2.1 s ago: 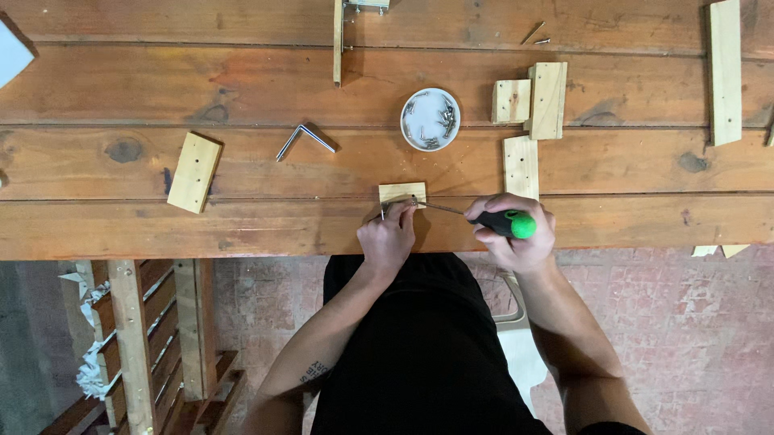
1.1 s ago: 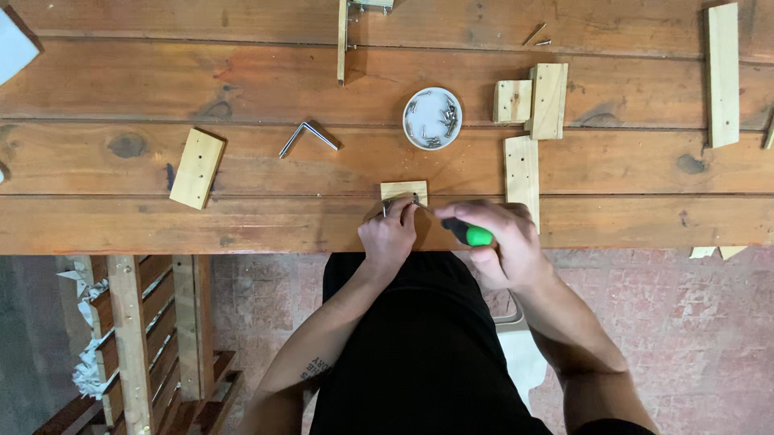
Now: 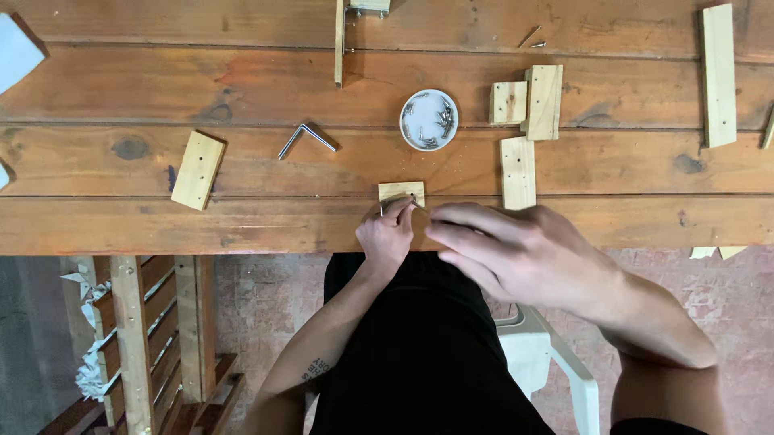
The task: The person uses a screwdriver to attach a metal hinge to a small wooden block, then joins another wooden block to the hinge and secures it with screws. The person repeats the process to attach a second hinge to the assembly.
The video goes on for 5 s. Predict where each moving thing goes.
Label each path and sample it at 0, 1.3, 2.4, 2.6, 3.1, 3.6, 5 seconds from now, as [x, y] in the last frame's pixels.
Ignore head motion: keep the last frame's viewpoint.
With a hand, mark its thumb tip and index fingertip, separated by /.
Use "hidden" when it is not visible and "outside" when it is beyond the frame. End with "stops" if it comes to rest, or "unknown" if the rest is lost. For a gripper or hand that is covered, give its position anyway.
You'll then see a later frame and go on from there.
screwdriver with black and green handle: [424, 210] [435, 222] [444, 220] [445, 216] [439, 220] [439, 213] [435, 221]
right hand: [447, 243]/[427, 236] [463, 237]/[458, 240] [460, 246]/[450, 241] [470, 240]/[460, 230] [452, 245]/[461, 222] [440, 229]/[460, 227] [436, 261]/[445, 232]

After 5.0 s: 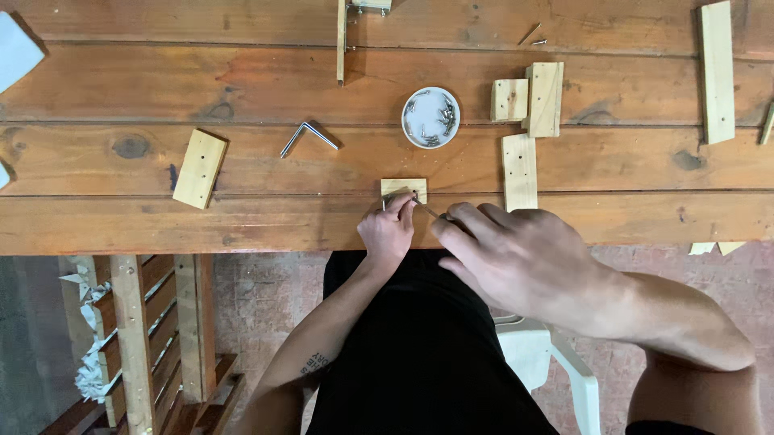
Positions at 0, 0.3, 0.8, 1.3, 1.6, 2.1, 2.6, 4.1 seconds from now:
screwdriver with black and green handle: [440, 217] [444, 220] [439, 216] [446, 215] [450, 213] [456, 209] [451, 220] [452, 202]
right hand: [441, 258]/[450, 229] [446, 248]/[475, 232] [430, 233]/[475, 228] [465, 233]/[469, 213] [451, 239]/[487, 224] [458, 246]/[474, 196] [460, 252]/[480, 226] [448, 224]/[492, 210]

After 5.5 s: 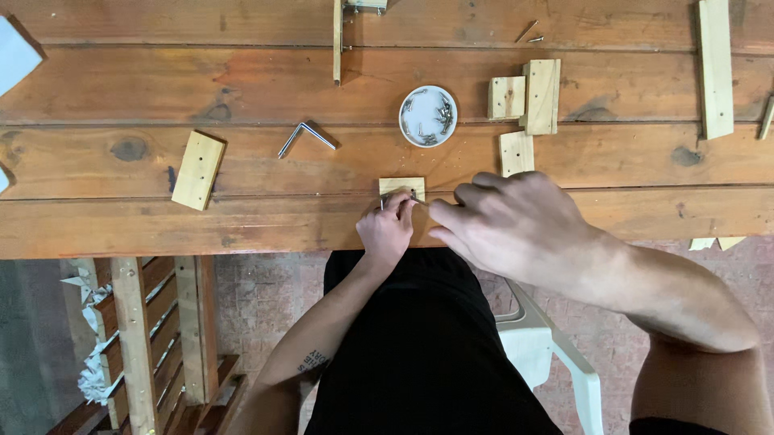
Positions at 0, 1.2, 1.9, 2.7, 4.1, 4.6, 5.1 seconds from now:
screwdriver with black and green handle: [426, 204] [436, 215] [432, 215] [435, 207] [439, 221] [427, 229] [441, 221]
right hand: [438, 233]/[459, 217] [450, 231]/[462, 214] [446, 235]/[459, 229] [444, 220]/[449, 200] [415, 229]/[486, 241] [413, 250]/[432, 220] [430, 226]/[459, 225]

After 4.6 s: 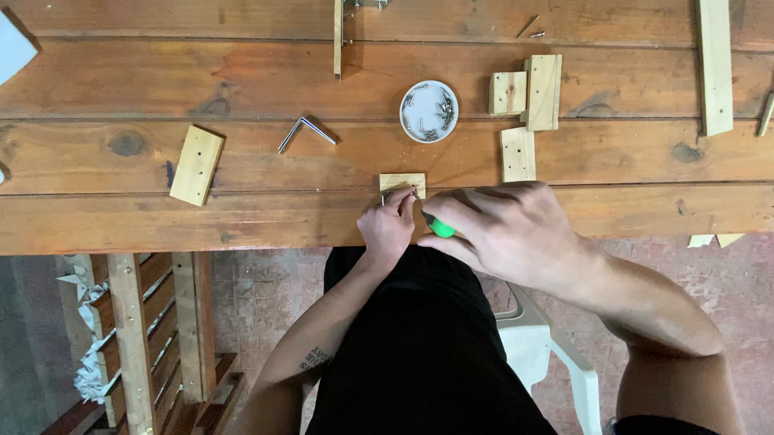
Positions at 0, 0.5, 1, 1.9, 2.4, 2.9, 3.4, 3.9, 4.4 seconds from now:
screwdriver with black and green handle: [434, 221] [448, 214] [446, 208] [457, 215] [515, 138] [476, 135] stops
metal L-shaped hinge bracket: [386, 198] [386, 198] [386, 199] [385, 198] [394, 194] [402, 193] stops
left hand: [410, 195]/[412, 189] [413, 197]/[412, 188] [414, 198]/[412, 189] [412, 198]/[413, 185] [408, 203]/[415, 188] [387, 205]/[380, 170] [396, 204]/[394, 179] [397, 202]/[392, 187] [399, 208]/[394, 193]
right hand: [419, 243]/[438, 212] [436, 218]/[465, 217] [470, 232]/[454, 220] [453, 239]/[469, 214] [500, 175]/[530, 176] [460, 171]/[476, 163] [419, 196]/[415, 180] [416, 198]/[413, 187] [420, 200]/[418, 189]

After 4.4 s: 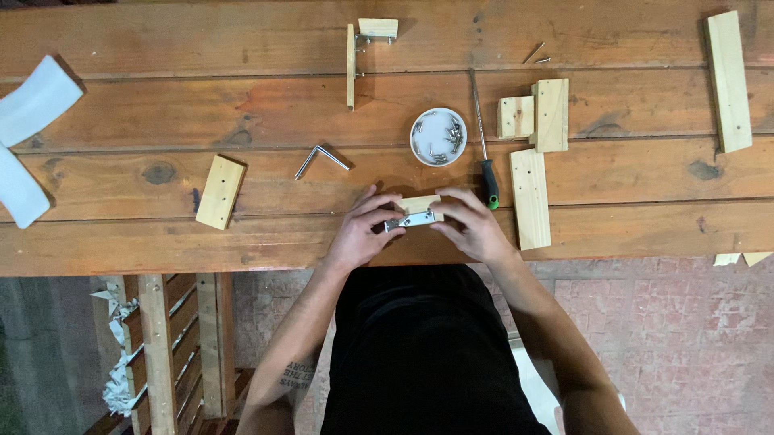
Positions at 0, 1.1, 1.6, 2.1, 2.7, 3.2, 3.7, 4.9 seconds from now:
small wooden block with drilled holes: [418, 208] [461, 228] [467, 224] [469, 221] [449, 227] [436, 217] stops
metal L-shaped hinge bracket: [412, 220] [435, 229] [439, 223] [442, 221] [423, 229] [412, 223] stops
small square wooden block: [515, 117] [515, 117] [515, 117] [510, 127] [390, 206] [404, 212] stops
left hand: [409, 230]/[403, 217] [478, 157]/[483, 152] [504, 132]/[505, 130] [502, 152]/[514, 107] [399, 225]/[381, 189] [395, 231]/[394, 201] [394, 228]/[394, 219] [398, 228]/[395, 226]
right hand: [429, 222]/[427, 212] [445, 239]/[458, 207] [458, 238]/[459, 207] [457, 235]/[462, 207] [435, 242]/[443, 211] [425, 232]/[428, 201] stops

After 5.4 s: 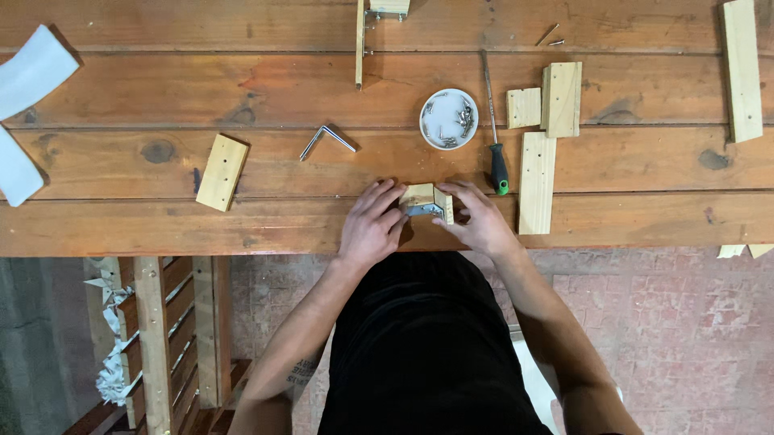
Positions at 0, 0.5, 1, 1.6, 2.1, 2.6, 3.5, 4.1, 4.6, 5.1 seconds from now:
small metal screw: hidden hidden hidden hidden [452, 151] [440, 243] [423, 212] [444, 233] [428, 195] [431, 204]
right hand: [434, 223]/[438, 187] [444, 231]/[450, 182] [453, 153]/[452, 147] [450, 150]/[453, 142] [454, 156]/[452, 149] [444, 245]/[444, 250] [425, 218]/[419, 223] [448, 234]/[443, 235] [431, 187]/[421, 188] [433, 205]/[427, 202]

